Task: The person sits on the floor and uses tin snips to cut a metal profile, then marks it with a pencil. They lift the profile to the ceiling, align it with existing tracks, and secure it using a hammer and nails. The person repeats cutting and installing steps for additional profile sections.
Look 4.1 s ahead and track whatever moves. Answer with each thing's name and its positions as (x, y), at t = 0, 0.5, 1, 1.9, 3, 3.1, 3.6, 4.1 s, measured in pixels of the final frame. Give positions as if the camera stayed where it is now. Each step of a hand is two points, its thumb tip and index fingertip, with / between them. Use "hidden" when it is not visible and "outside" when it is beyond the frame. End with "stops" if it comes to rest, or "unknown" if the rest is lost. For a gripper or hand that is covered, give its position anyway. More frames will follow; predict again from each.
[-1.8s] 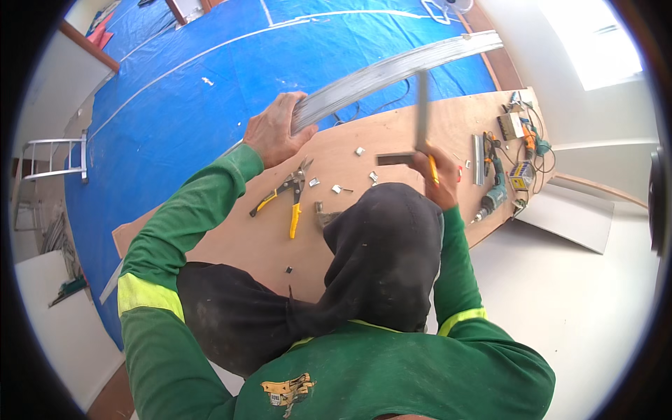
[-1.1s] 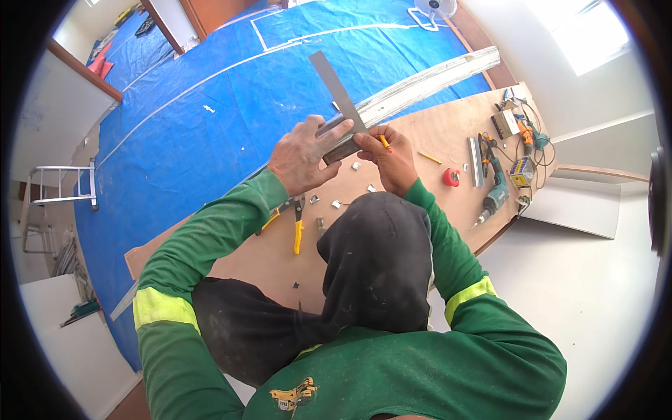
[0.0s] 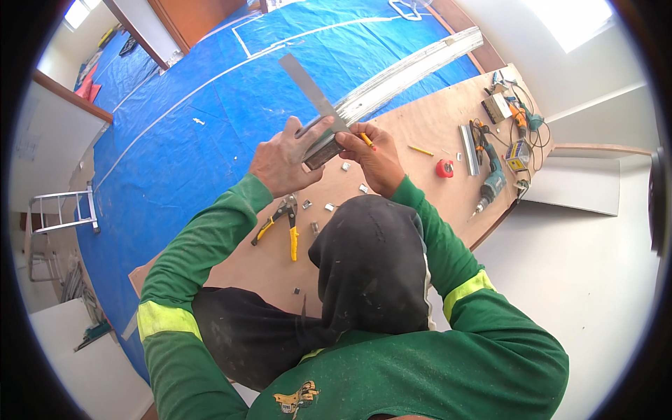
long metal profile: (355, 106) (352, 109) (358, 101) (350, 112) (284, 127) (286, 122) (272, 129) (258, 103)
steel try square: (323, 108) (325, 108) (325, 110) (322, 112) (404, 174) stops
yellow pencil: (368, 141) (400, 148) (362, 129) (379, 154) (449, 186) stops
yellow-handled tin snips: (285, 218) (285, 218) (285, 218) (285, 218) (285, 218) (285, 218) (286, 211) (383, 162)
left hand: (319, 169)/(328, 118) (317, 169)/(328, 118) (315, 173)/(328, 119) (314, 171)/(323, 119) (288, 148)/(270, 123) (289, 145)/(270, 120) (278, 152)/(257, 122) (264, 131)/(241, 103)
right hand: (341, 134)/(346, 132) (392, 131)/(381, 129) (354, 128)/(351, 120) (362, 144)/(362, 147) (362, 217)/(363, 211) (319, 229)/(329, 227) (291, 214)/(299, 211) (384, 181)/(384, 162)

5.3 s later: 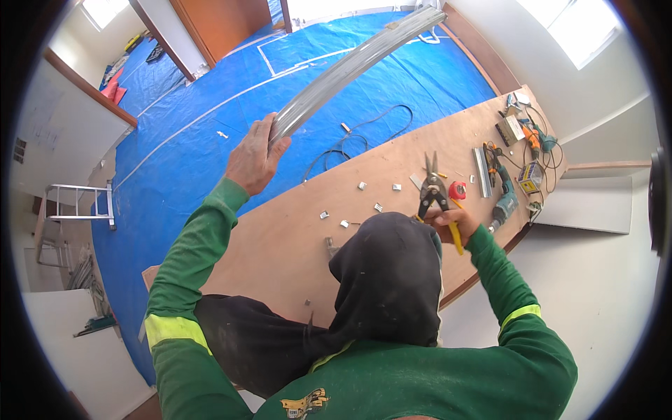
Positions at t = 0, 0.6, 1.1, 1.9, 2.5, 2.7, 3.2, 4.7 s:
long metal profile: (289, 119) (311, 125) (315, 123) (312, 130) (311, 131) (312, 131) (313, 132) (316, 146)
yellow-handled tin snips: (436, 197) (409, 192) (389, 175) (343, 171) (344, 167) (349, 167) stops
left hand: (288, 139)/(273, 116) (306, 139)/(294, 126) (312, 133)/(304, 132) (319, 139)/(307, 139) (325, 146)/(308, 137) (326, 143)/(308, 141) (326, 145)/(308, 142) (318, 165)/(310, 143)
right hand: (439, 222)/(415, 221) (423, 232)/(413, 209) (397, 207)/(388, 181) (348, 202)/(354, 181) (353, 201)/(354, 185) (361, 204)/(361, 187) (355, 204)/(361, 193) (352, 199)/(358, 175)

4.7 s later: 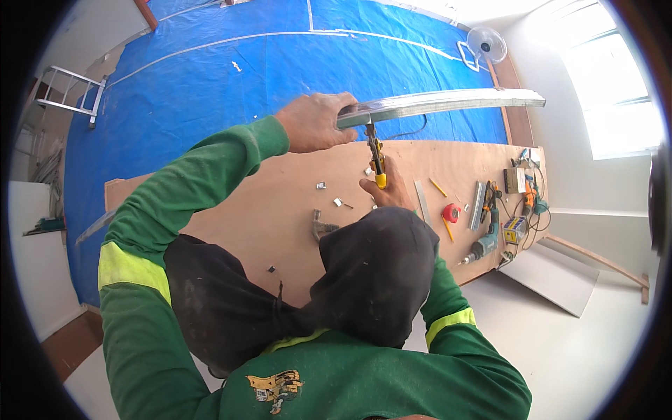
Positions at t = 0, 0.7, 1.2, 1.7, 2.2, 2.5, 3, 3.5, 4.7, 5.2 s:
long metal profile: (357, 114) (361, 118) (365, 122) (354, 119) (353, 126) (272, 154) (215, 170) (227, 179) (235, 163) (257, 189)
yellow-handled tin snips: (376, 154) (376, 155) (376, 161) (406, 195) stops
left hand: (354, 135)/(350, 109) (353, 137)/(358, 110) (354, 140)/(358, 119) (335, 138)/(336, 116) (338, 146)/(340, 119) (253, 182)/(252, 156) (212, 191)/(214, 168) (217, 199)/(217, 184) (232, 183)/(239, 160) (237, 201)/(247, 178)
right hand: (363, 182)/(376, 161) (366, 175)/(380, 151) (369, 178)/(379, 173) (394, 195)/(408, 187) (494, 117)/(456, 93) (496, 63)/(479, 54) (283, 156)/(285, 125) (502, 101)/(486, 94) (323, 162)/(320, 154) (514, 144)/(507, 137)

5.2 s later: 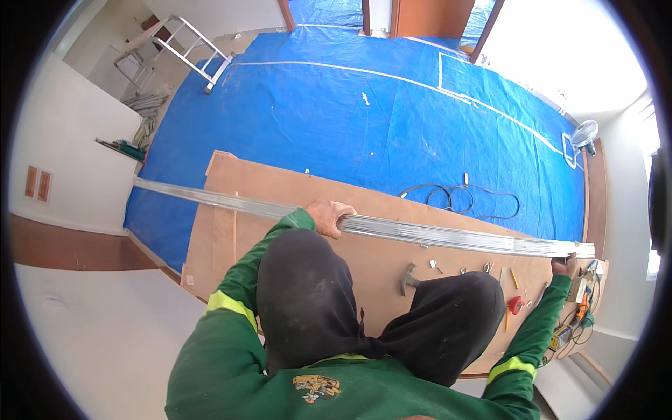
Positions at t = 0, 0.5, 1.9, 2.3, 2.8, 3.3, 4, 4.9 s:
long metal profile: (355, 224) (353, 202) (368, 222) (357, 220) (346, 225) (350, 221) (353, 226) (359, 232)
left hand: (339, 229)/(354, 213) (341, 216)/(350, 195) (336, 234)/(349, 215) (329, 229)/(342, 210) (327, 235)/(338, 214) (328, 233)/(341, 213) (332, 237)/(348, 218) (328, 241)/(345, 224)
right hand: (577, 247)/(573, 239) (444, 221)/(445, 217) (583, 234)/(580, 226) (472, 212)/(473, 203) (582, 205)/(578, 198) (500, 205)/(502, 200) (569, 233)/(566, 229) (562, 239)/(561, 234)

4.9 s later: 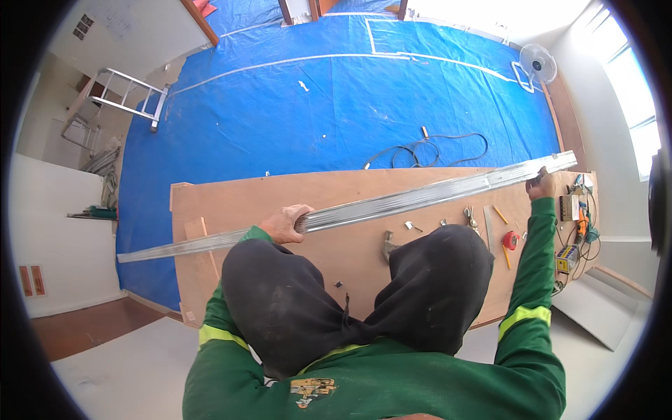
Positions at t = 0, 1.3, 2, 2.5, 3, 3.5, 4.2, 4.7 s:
long metal profile: (320, 219) (273, 222) (298, 225) (294, 217) (281, 223) (277, 216) (285, 229) (235, 209)
left hand: (294, 239)/(304, 217) (277, 236)/(281, 213) (272, 244)/(278, 224) (272, 236)/(276, 215) (273, 239)/(279, 217) (257, 234)/(262, 213) (274, 240)/(279, 222) (202, 236)/(202, 217)
right hand: (532, 156)/(528, 152) (402, 182)/(395, 178) (478, 132)/(474, 118) (534, 113)/(525, 112) (389, 185)/(383, 180) (524, 139)/(518, 134) (475, 130)/(468, 122) (513, 180)/(511, 178)

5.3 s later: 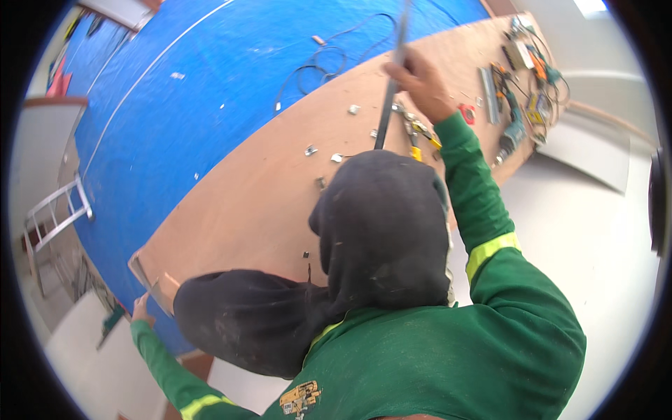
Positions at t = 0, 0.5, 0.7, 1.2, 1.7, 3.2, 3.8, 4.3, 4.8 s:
long metal profile: (150, 286) (163, 285) (168, 284) (180, 283) stops
short metal profile piece: (396, 71) (374, 90) (230, 104) (269, 144) (310, 192) (155, 411) hidden hidden hidden
yellow pencil: (470, 133) (470, 133) (470, 133) (475, 122) (461, 184) hidden hidden hidden hidden
left hand: (149, 313)/(142, 289) (205, 148)/(224, 100) (153, 185)/(160, 150) (215, 201)/(228, 166) (262, 237)/(287, 196) outside unknown
right hand: (384, 66)/(387, 64) (327, 116)/(318, 90) (479, 97)/(482, 95) (480, 136)/(480, 137) (464, 206)/(470, 190) unknown

